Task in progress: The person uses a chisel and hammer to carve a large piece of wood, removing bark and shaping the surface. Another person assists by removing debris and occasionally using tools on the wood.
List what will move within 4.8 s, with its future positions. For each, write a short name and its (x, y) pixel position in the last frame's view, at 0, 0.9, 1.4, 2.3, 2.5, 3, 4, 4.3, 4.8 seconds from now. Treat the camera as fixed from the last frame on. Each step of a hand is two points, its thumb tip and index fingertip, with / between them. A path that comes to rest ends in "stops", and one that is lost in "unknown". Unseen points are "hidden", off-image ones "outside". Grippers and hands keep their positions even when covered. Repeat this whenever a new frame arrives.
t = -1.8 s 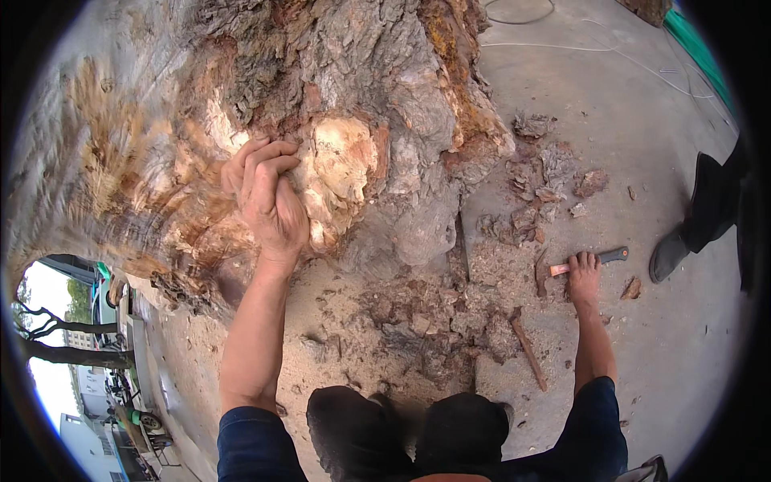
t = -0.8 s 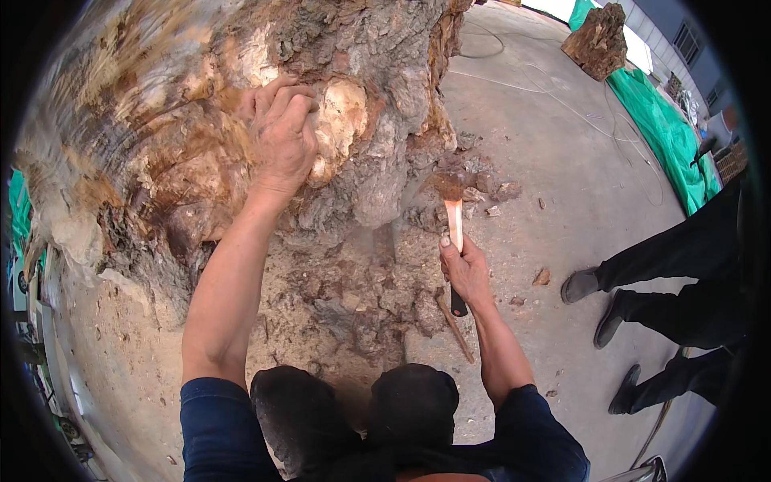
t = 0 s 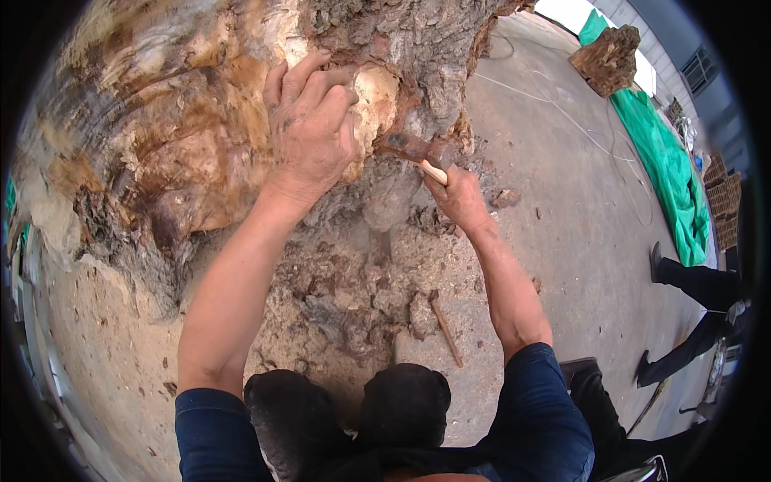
claw hammer with orange and black handle: (438, 176) (446, 165) (482, 172) (443, 195) (457, 207) (450, 143) (452, 137) (468, 115) (468, 135)
left hand: (332, 99)/(347, 101) (345, 107)/(362, 107) (349, 109)/(363, 109) (339, 104)/(360, 109) (337, 104)/(359, 109) (340, 106)/(358, 112) (331, 113)/(350, 114) (347, 110)/(361, 116) (343, 111)/(356, 112)
right hand: (423, 177)/(434, 170) (446, 161)/(450, 153) (491, 174)/(495, 169) (419, 189)/(433, 205) (438, 206)/(448, 203) (429, 146)/(439, 143) (459, 131)/(461, 131) (472, 107)/(475, 104) (471, 132)/(475, 132)

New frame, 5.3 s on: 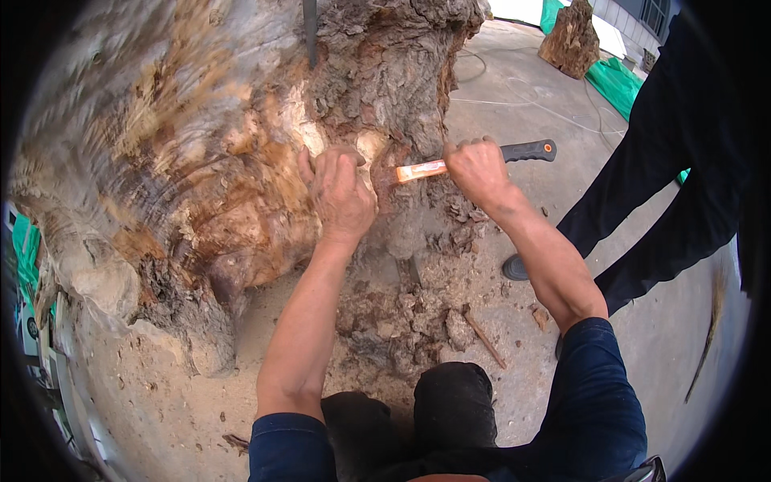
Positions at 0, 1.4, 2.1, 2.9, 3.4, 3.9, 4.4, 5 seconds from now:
claw hammer with orange and black handle: (455, 164) (498, 251) (474, 331) (458, 290) (413, 239) (410, 259) (426, 278) (456, 283)
right hand: (457, 160)/(460, 159) (494, 250)/(494, 252) (466, 339)/(471, 333) (449, 303)/(450, 300) (404, 248)/(409, 258) (398, 268)/(405, 268) (420, 289)/(427, 289) (448, 293)/(453, 294)

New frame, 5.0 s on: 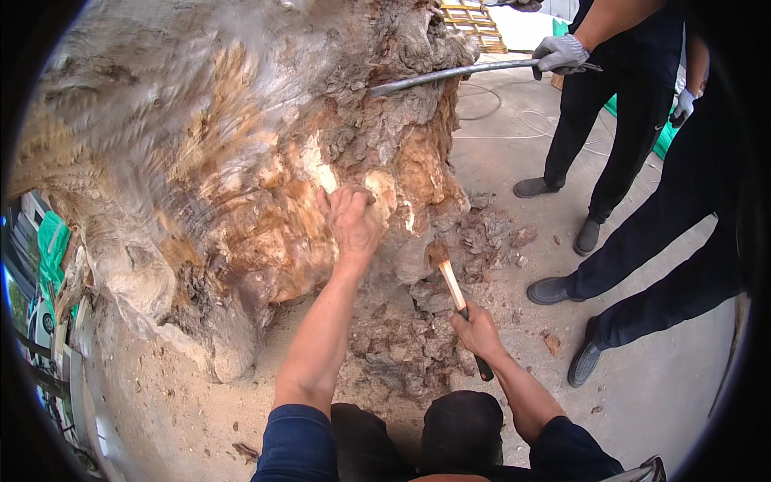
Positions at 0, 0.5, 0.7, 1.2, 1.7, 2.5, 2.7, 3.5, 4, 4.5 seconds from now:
claw hammer with orange and black handle: (460, 305) (449, 231) (440, 211) (441, 219) (457, 245) (455, 262) (454, 283) (454, 273) (455, 265) (456, 259)
left hand: (362, 200)/(370, 200) (340, 206)/(344, 189) (340, 207)/(346, 190) (285, 194)/(289, 179) (269, 174)/(265, 158) (308, 183)/(310, 163) (358, 186)/(359, 155) (365, 149)/(364, 135) (386, 171)/(378, 130) (375, 151)/(375, 131)
right hand: (452, 314)/(458, 315) (432, 240)/(438, 251) (423, 217)/(429, 231) (425, 229)/(434, 235) (442, 257)/(455, 260) (442, 260)/(444, 269) (444, 280)/(445, 290) (446, 271)/(444, 283) (447, 263)/(443, 277) (447, 254)/(444, 269)

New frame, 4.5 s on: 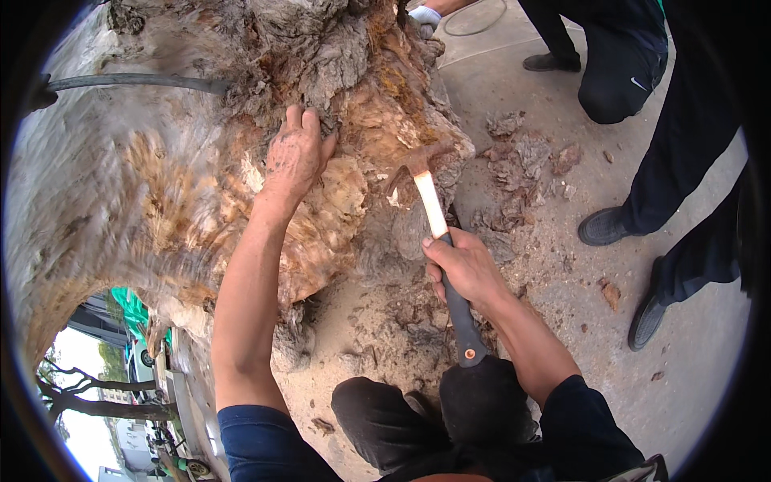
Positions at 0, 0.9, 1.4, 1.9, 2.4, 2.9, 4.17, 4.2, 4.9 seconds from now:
claw hammer with orange and black handle: (442, 240) (334, 182) (281, 180) (302, 129) (340, 126) (391, 133) (340, 218) (348, 218) (414, 139)
left hand: (321, 137)/(310, 116) (390, 186)/(379, 177) (273, 186)/(261, 156) (291, 118)/(290, 98) (348, 96)/(334, 85) (413, 111)/(392, 108) (308, 175)/(314, 187) (317, 181)/(321, 184) (319, 208)/(297, 180)
right hand: (425, 239)/(430, 255) (401, 227)/(414, 188) (365, 212)/(359, 183) (356, 196)/(358, 181) (358, 193)/(360, 186) (351, 181)/(362, 185) (395, 242)/(402, 234) (397, 241)/(404, 233) (410, 182)/(421, 174)

